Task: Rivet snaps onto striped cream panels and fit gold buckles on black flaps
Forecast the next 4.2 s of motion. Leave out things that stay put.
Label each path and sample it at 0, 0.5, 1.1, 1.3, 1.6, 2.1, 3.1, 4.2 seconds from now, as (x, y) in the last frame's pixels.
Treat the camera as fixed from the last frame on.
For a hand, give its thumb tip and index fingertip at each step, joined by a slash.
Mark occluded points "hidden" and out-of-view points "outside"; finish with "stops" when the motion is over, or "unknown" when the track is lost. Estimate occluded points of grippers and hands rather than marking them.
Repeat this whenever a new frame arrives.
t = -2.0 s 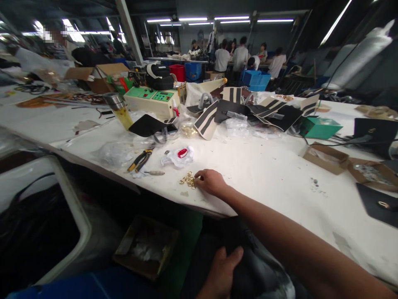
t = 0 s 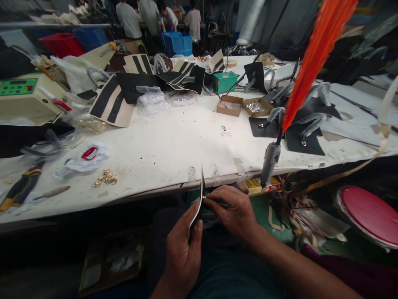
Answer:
black flap panel with striped cream back: (198, 203) (194, 214) (198, 230) (194, 240) (199, 240) (197, 209) (185, 219) (196, 205)
gold buckle: (205, 198) (201, 208) (195, 227) (197, 233) (201, 225) hidden hidden hidden
left hand: (199, 222)/(202, 203) (207, 234)/(195, 208) (182, 228)/(164, 217) (183, 230)/(159, 210) (193, 233)/(191, 220) (189, 184)/(184, 175) (180, 186)/(176, 178) (191, 170)/(192, 166)
right hand: (206, 200)/(204, 201) (197, 256)/(195, 201) (212, 240)/(194, 226) (216, 245)/(195, 230) (220, 238)/(197, 223) (195, 183)/(196, 186) (184, 184)/(189, 190) (194, 168)/(194, 168)

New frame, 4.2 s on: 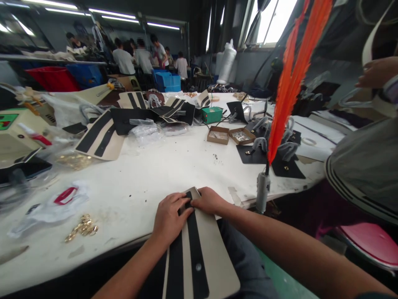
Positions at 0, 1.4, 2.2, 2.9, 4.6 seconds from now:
black flap panel with striped cream back: (198, 249) (197, 250) (201, 256) (202, 257) (195, 226)
gray electric screwdriver: (262, 192) (262, 192) (262, 192) (262, 192) (253, 185)
left hand: (190, 206)/(191, 200) (193, 214)/(191, 205) (193, 208)/(191, 201) (193, 208)/(190, 200) (193, 216)/(191, 204)

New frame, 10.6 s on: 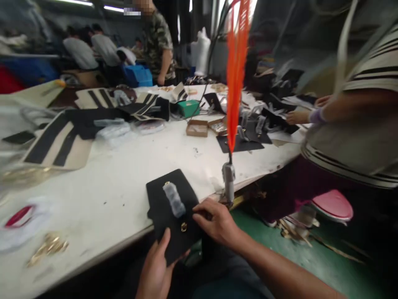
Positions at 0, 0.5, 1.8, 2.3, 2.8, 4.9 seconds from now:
black flap panel with striped cream back: (174, 212) (171, 218) (172, 232) (292, 204) (257, 132) hidden
gold buckle: (183, 227) (187, 231) (184, 241) (307, 194) hidden hidden
right hand: (195, 218)/(192, 215) (187, 236)/(187, 231) (196, 232)/(192, 221) (303, 168)/(280, 163) (257, 157)/(250, 155) unknown

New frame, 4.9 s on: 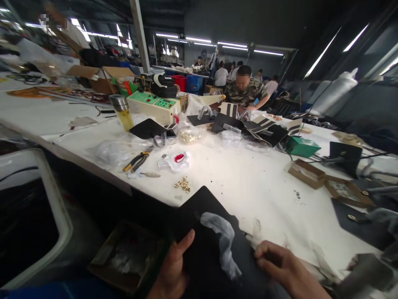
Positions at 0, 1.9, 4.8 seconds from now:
black flap panel with striped cream back: (218, 245) (171, 251) (269, 279)
gold buckle: hidden (197, 187) (272, 275)
left hand: (193, 228)/(197, 221) (157, 248)/(159, 242) unknown

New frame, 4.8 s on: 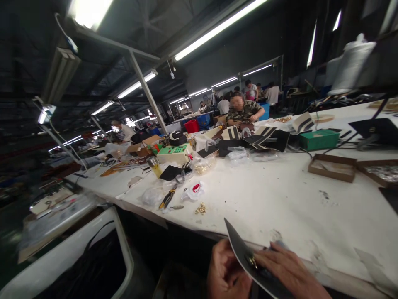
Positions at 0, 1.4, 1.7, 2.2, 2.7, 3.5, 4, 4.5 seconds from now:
black flap panel with striped cream back: (252, 264) (310, 298) (300, 282) outside (295, 277) (291, 257) (295, 260) (292, 252)
right hand: (268, 283)/(252, 257) (300, 268)/(305, 281) (289, 235)/(295, 245) (287, 231)/(291, 235) (285, 224)/(290, 227) (322, 188)/(322, 191) (328, 200)/(325, 202) (337, 180)/(342, 181)

